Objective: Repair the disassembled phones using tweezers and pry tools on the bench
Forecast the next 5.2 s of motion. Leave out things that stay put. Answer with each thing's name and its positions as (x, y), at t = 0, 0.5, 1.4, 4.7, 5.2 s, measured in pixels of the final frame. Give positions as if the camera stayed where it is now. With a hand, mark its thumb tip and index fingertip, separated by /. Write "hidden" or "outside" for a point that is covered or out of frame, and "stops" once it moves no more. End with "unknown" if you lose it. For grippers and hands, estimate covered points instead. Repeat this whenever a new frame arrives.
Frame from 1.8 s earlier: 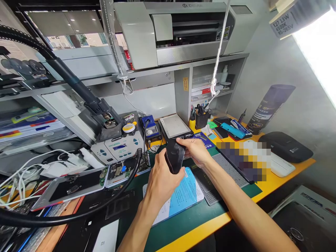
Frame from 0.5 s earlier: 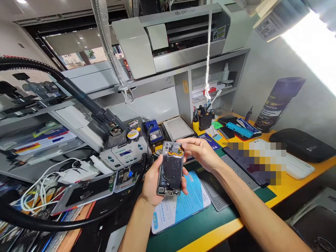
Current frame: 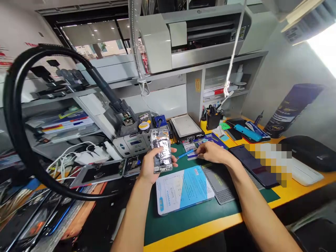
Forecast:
disassembled black phone: (161, 150) (165, 161) hidden (19, 231) (30, 219)
white smartphone: (118, 225) (118, 225) (118, 225) (135, 229) (157, 205)
left hand: (164, 146)/(172, 147) (167, 154)/(177, 148) outside (20, 211)/(12, 206) (62, 196)/(49, 196)
right hand: (200, 156)/(198, 155) (181, 154)/(177, 162) (141, 207)/(142, 215) outside/(134, 251) (176, 196)/(177, 203)

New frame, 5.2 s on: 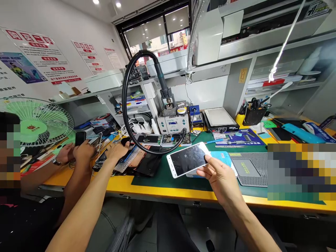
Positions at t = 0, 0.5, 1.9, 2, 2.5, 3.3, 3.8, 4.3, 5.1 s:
white smartphone: (189, 160) (189, 156) (204, 147) (204, 147) (203, 144) stops
metal tweezers: hidden hidden (232, 140) (230, 128) (217, 127) (226, 138) (226, 139) (225, 137) (227, 134)
right hand: (205, 155)/(205, 162) (208, 166)/(206, 169) (242, 143)/(237, 143) (238, 134)/(238, 134) (211, 128)/(216, 127) (210, 140)/(211, 133) (209, 140)/(209, 132) (210, 139)/(211, 131) (211, 137)/(211, 129)

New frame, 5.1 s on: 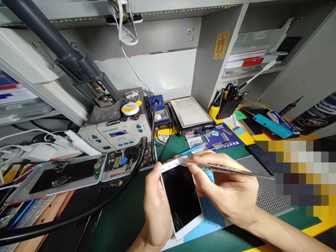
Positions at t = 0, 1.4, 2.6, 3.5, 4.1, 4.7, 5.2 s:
white smartphone: (181, 197) (181, 198) (181, 187) stops
metal tweezers: (227, 170) (226, 175) (214, 157) (220, 162) (219, 163) (219, 165) (221, 166)
left hand: (159, 161)/(173, 157) (159, 161)/(172, 157) (165, 151)/(181, 155) (164, 151)/(180, 155) (164, 151)/(179, 153) stops
right hand: (193, 171)/(194, 161) (191, 172)/(192, 164) (190, 156)/(191, 154) (190, 161)/(190, 155) stops

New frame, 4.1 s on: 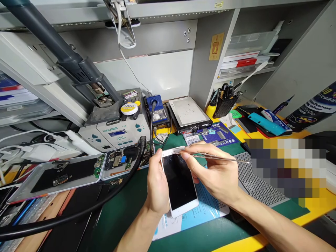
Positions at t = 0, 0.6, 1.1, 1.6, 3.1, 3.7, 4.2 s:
white smartphone: (179, 181) (179, 181) (179, 181) (179, 181) (179, 181) (178, 181) (164, 192)
metal tweezers: (214, 157) (214, 159) (215, 160) (217, 159) (216, 160) (215, 157) (211, 145)
left hand: (162, 148)/(176, 150) (162, 148)/(175, 150) (162, 149)/(175, 149) (161, 149)/(174, 150) (161, 149)/(174, 152) (162, 149)/(177, 148) (170, 151)/(192, 169)
right hand: (186, 157)/(186, 152) (186, 158)/(185, 153) (187, 158)/(186, 153) (187, 157)/(186, 152) (187, 157)/(186, 153) (187, 156)/(186, 152) (190, 152)/(191, 146)

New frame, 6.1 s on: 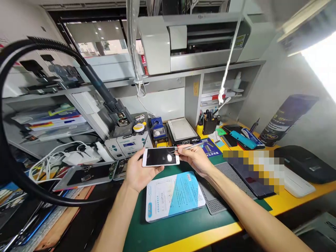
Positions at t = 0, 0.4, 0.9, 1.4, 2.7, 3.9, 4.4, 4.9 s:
white smartphone: (161, 157) (153, 159) (148, 159) stops
metal tweezers: (188, 148) (183, 155) (188, 155) (186, 156) (187, 162) (184, 160) stops
left hand: (148, 149)/(156, 150) (156, 156)/(158, 150) stops
right hand: (179, 149)/(178, 148) (174, 156)/(172, 156) (175, 157)/(175, 154) (173, 158)/(172, 156) (172, 162)/(170, 160) (171, 164)/(170, 164) stops

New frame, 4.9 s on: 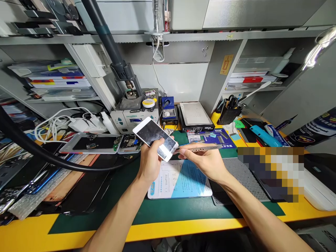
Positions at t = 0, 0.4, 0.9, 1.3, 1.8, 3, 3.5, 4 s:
metal tweezers: (198, 148) (199, 148) (199, 148) (198, 148) (198, 149) (199, 157) (199, 158) (198, 161)
left hand: (166, 138)/(167, 134) (168, 139)/(173, 138) (170, 141)/(174, 138) (170, 140)/(174, 139) (171, 140)/(172, 138) (163, 137)/(162, 134) stops
right hand: (182, 150)/(180, 150) (181, 150)/(180, 151) (182, 150)/(181, 152) (182, 150)/(181, 152) (182, 150)/(180, 152) (181, 155)/(178, 152) (182, 156)/(178, 153) (182, 158)/(177, 156)

